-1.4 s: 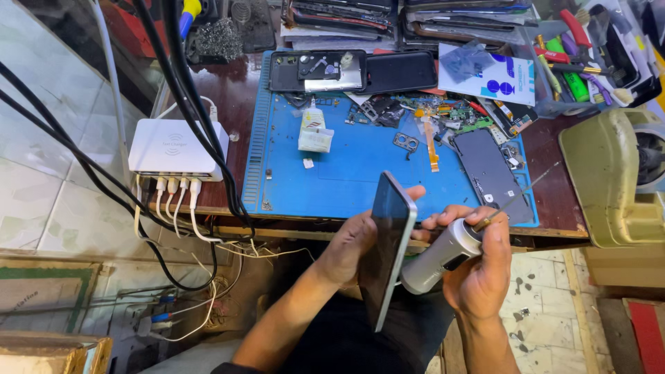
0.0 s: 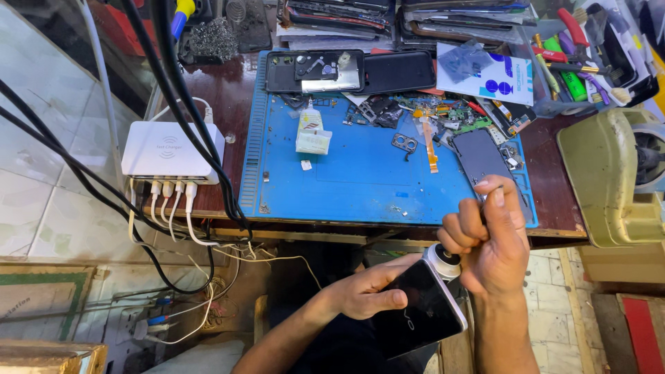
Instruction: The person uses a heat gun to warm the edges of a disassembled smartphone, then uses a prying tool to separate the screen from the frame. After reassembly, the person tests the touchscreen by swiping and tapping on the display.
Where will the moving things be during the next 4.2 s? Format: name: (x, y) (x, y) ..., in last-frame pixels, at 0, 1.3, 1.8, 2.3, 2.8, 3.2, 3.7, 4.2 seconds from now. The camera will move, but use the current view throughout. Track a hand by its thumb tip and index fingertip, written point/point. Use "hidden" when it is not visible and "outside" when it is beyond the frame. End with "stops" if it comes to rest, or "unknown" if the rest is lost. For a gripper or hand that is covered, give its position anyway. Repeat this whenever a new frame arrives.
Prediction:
smartphone with back cover removed: (418, 310) (391, 298) (398, 285) (332, 255) (322, 259) (317, 251) (340, 246) (377, 264)
silver corded rotary tool with thin metal rod: (442, 262) (421, 261) (419, 262) (505, 266) (415, 283) (453, 301) (455, 335) (453, 337)
left hand: (406, 301)/(435, 269) (378, 281)/(424, 264) (379, 265)/(417, 260) (290, 252)/(366, 230) (274, 306)/(369, 196) (276, 277)/(344, 180) (278, 216)/(373, 191) (320, 210)/(409, 224)
right hand: (500, 191)/(482, 190) (472, 190)/(521, 149) (416, 251)/(418, 218) (509, 274)/(516, 231) (373, 318)/(430, 251) (455, 306)/(463, 249) (448, 346)/(457, 289) (455, 357)/(444, 302)

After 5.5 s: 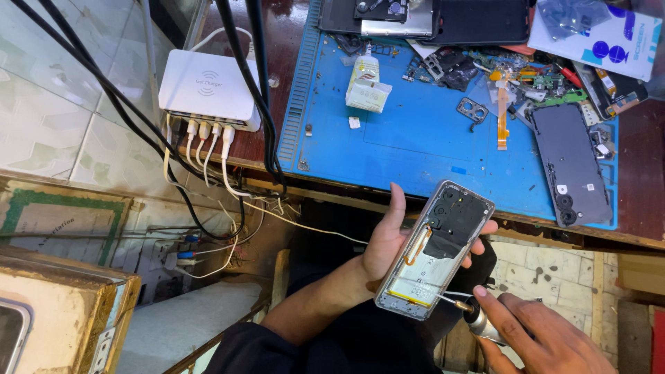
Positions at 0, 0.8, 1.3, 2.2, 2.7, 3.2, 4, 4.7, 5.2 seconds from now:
smartphone with back cover removed: (435, 250) (439, 256) (438, 253) (443, 269) (445, 276) (446, 276) (444, 275) (434, 271) (429, 265)
silver corded rotary tool with thin metal rod: (490, 324) (499, 319) (485, 328) (519, 298) (523, 293) (523, 299) (542, 310) (538, 323) (524, 339)
left hand: (389, 183)/(479, 215) (396, 191)/(483, 223) (393, 188)/(482, 218) (433, 211)/(488, 237) (435, 218)/(495, 254) (429, 223)/(497, 248) (422, 221)/(492, 243) (417, 221)/(477, 233) (411, 208)/(473, 221)
right hand: (486, 343)/(483, 291) (493, 339)/(496, 285) (483, 348)/(480, 295) (515, 319)/(528, 265) (516, 312)/(537, 262) (514, 317)/(536, 267) (523, 318)/(552, 273) (523, 335)/(546, 291) (512, 355)/(527, 305)

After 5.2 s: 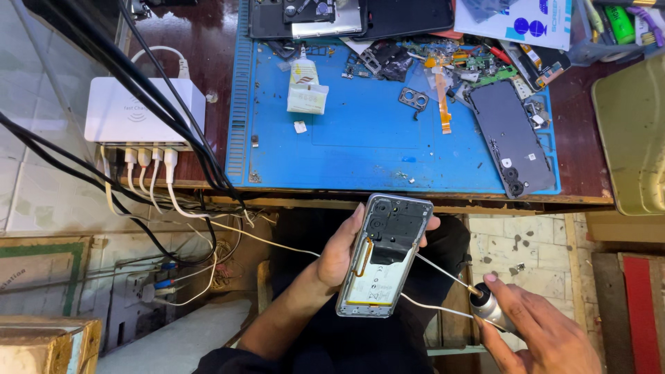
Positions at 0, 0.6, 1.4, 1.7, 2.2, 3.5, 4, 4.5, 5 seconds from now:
smartphone with back cover removed: (383, 256) (376, 248) (370, 242) (370, 241) (367, 240) (366, 237) stops
silver corded rotary tool with thin metal rod: (492, 309) (484, 329) (479, 325) (477, 321) (475, 321) (470, 318) (469, 316) (467, 316) (514, 316)
left hand: (357, 203)/(420, 205) (347, 196)/(407, 194) (334, 195)/(392, 185) (333, 193)/(390, 182) (329, 194)/(384, 182) (326, 190)/(386, 180) (324, 191)/(383, 180) (323, 191)/(384, 181) (320, 185)/(381, 175)
right hand: (485, 326)/(490, 276) (480, 344)/(477, 298) (473, 339)/(476, 289) (474, 339)/(475, 288) (469, 336)/(470, 288) (463, 334)/(466, 284) (460, 331)/(464, 281) (456, 331)/(461, 279) (501, 317)/(525, 271)

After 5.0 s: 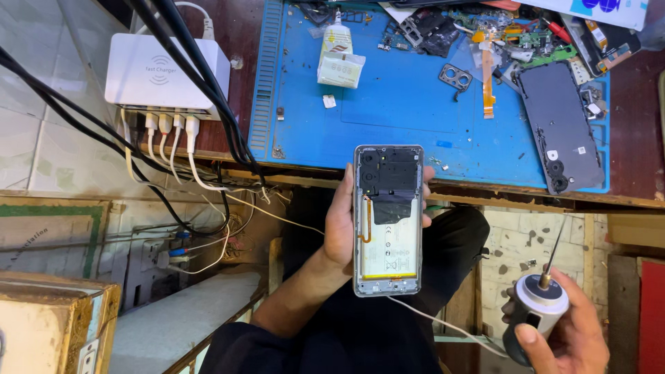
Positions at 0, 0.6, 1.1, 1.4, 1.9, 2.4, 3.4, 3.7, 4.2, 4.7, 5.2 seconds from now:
smartphone with back cover removed: (388, 221) (380, 218) (348, 230) (342, 217) (374, 218) (410, 204) (440, 234) (439, 243) (434, 235) (430, 237) (414, 234)
silver corded rotary tool with thin metal rod: (535, 315) (462, 104) (406, 88) stops
left hand: (346, 163)/(413, 157) (332, 178)/(397, 156) (359, 221)/(365, 206) (356, 207)/(359, 194) (400, 214)/(401, 208) (437, 197)/(437, 184) (467, 230)/(465, 219) (465, 240)/(466, 221) (439, 230)/(467, 197) (385, 173)/(468, 196) (363, 176)/(452, 188)
right hand: (523, 315)/(553, 270) (441, 128)/(485, 62) (390, 77)/(420, 31) (418, 95)/(437, 66) (438, 271)/(445, 259) (454, 264)/(460, 259) (529, 255)/(549, 251) (599, 239)/(626, 246) (590, 239)/(590, 215) (560, 229)/(558, 209) (571, 128)/(579, 121)

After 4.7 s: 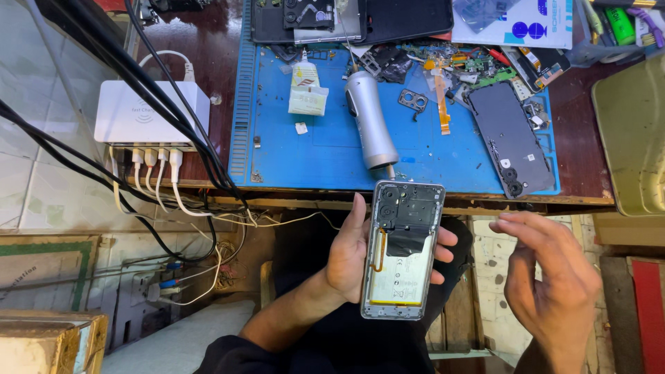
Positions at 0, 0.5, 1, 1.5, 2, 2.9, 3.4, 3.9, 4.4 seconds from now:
smartphone with back cover removed: (402, 250) (386, 249) (389, 249) (404, 246) (409, 243) (400, 237) (404, 238) (416, 200) (421, 195)
left hand: (357, 194)/(433, 209) (335, 198)/(416, 204) (347, 201)/(420, 207) (355, 191)/(428, 201) (353, 198)/(428, 195) (347, 207)/(415, 190) (355, 199)/(421, 189) (367, 181)/(447, 175) (372, 169)/(447, 170)
right hand: (519, 235)/(512, 217) (520, 143)/(526, 136) (511, 136)/(516, 132) (541, 198)/(544, 207) (430, 307)/(439, 307) (419, 303)/(424, 300) (424, 306)/(436, 303) (435, 274)/(456, 265) (643, 8)/outside

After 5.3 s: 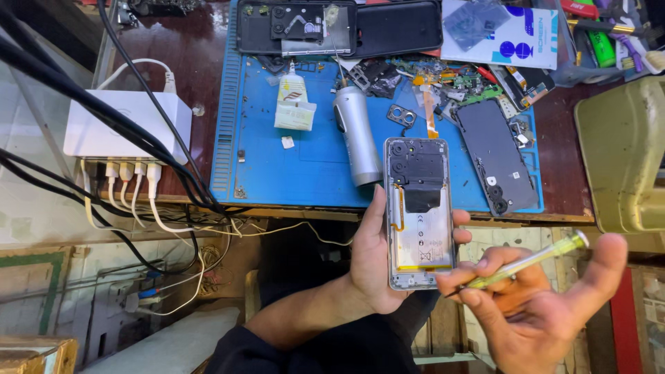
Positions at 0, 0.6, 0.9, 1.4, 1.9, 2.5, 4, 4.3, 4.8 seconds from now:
smartphone with back cover removed: (420, 213) (427, 221) (421, 219) (422, 220) (419, 219) (420, 222) (405, 218) (401, 221) (400, 224)
slim green-gold precision screwdriver: (519, 266) (511, 291) (496, 309) (491, 316) (479, 308) (477, 316) (500, 257) (448, 289) (436, 287)
left hand: (374, 189)/(442, 197) (381, 192)/(455, 214) (378, 194)/(448, 202) (382, 198)/(446, 207) (379, 197)/(439, 206) (381, 198)/(440, 205) (362, 202)/(432, 205) (360, 211)/(432, 212) (364, 222)/(426, 207)
right hand: (469, 292)/(602, 249) (455, 285)/(558, 280) (447, 295)/(483, 289) (475, 325)/(539, 331) (519, 331)/(502, 314) (487, 313)/(501, 300) (481, 276)/(489, 267) (435, 292)/(441, 287) (429, 292)/(433, 286)

